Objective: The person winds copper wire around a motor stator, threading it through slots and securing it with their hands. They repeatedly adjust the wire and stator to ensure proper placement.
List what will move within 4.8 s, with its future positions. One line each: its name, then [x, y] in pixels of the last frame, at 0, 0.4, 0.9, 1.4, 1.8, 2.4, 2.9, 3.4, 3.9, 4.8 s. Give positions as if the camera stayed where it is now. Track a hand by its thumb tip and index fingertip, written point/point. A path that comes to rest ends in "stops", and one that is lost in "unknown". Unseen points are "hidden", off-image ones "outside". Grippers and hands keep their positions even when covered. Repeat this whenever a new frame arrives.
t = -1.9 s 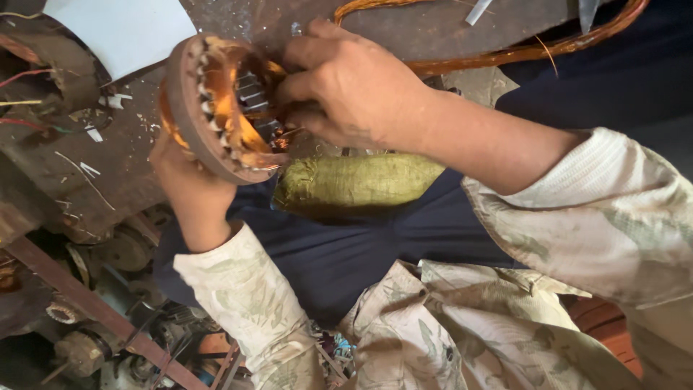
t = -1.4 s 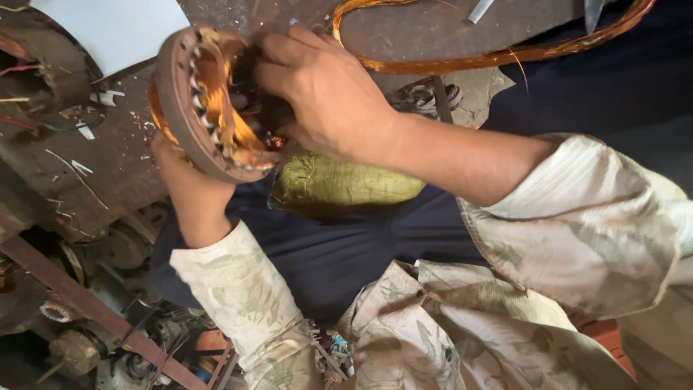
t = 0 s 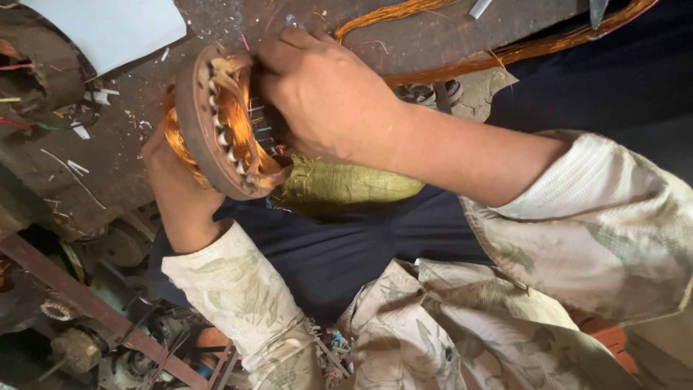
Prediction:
motor stator with copper windings: [228, 122] [217, 118] [225, 125] [219, 119] [250, 113] [272, 106] [270, 96] [266, 85] [270, 65] [252, 44]
left hand: [238, 126]/[213, 104] [240, 135]/[207, 105] [229, 127]/[190, 97] [227, 124]/[191, 98] [250, 161]/[241, 148] [239, 124]/[175, 71] [226, 104]/[176, 58] [215, 105]/[168, 72] [220, 84]/[171, 36] [266, 97]/[252, 73]
right hand: [287, 119]/[272, 87] [286, 119]/[273, 102] [298, 116]/[290, 108] [295, 117]/[281, 110] [272, 94]/[268, 68] [286, 79]/[276, 52] [265, 62]/[251, 37] [269, 24]/outside [273, 11]/outside [312, 32]/outside

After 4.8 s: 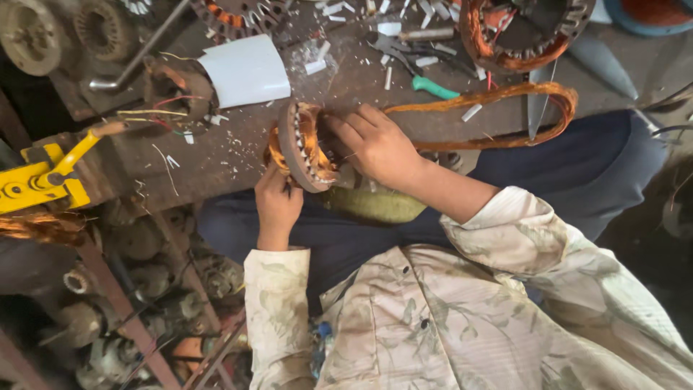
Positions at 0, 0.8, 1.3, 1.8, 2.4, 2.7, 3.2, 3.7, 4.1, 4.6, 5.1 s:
motor stator with copper windings: [305, 146] [296, 150] [319, 154] [316, 155] [296, 155] [310, 159] [305, 144] [295, 148] [311, 138] [321, 127] [324, 121]
left hand: [296, 172]/[292, 157] [289, 171]/[285, 155] [274, 203]/[271, 181] [212, 206]/[206, 154] [295, 171]/[204, 135] [298, 170]/[225, 130] [277, 149]/[263, 136] [275, 148]/[262, 138] [280, 151]/[273, 134] [281, 144]/[268, 130] [277, 191]/[260, 180]
right hand: [346, 152]/[331, 120] [344, 155]/[330, 143] [352, 166]/[342, 150] [353, 163]/[344, 150] [330, 161]/[312, 148] [326, 169]/[318, 158] [325, 163]/[320, 163] [327, 145]/[308, 147] [342, 167]/[340, 141] [372, 146]/[359, 134] [359, 149]/[350, 132]

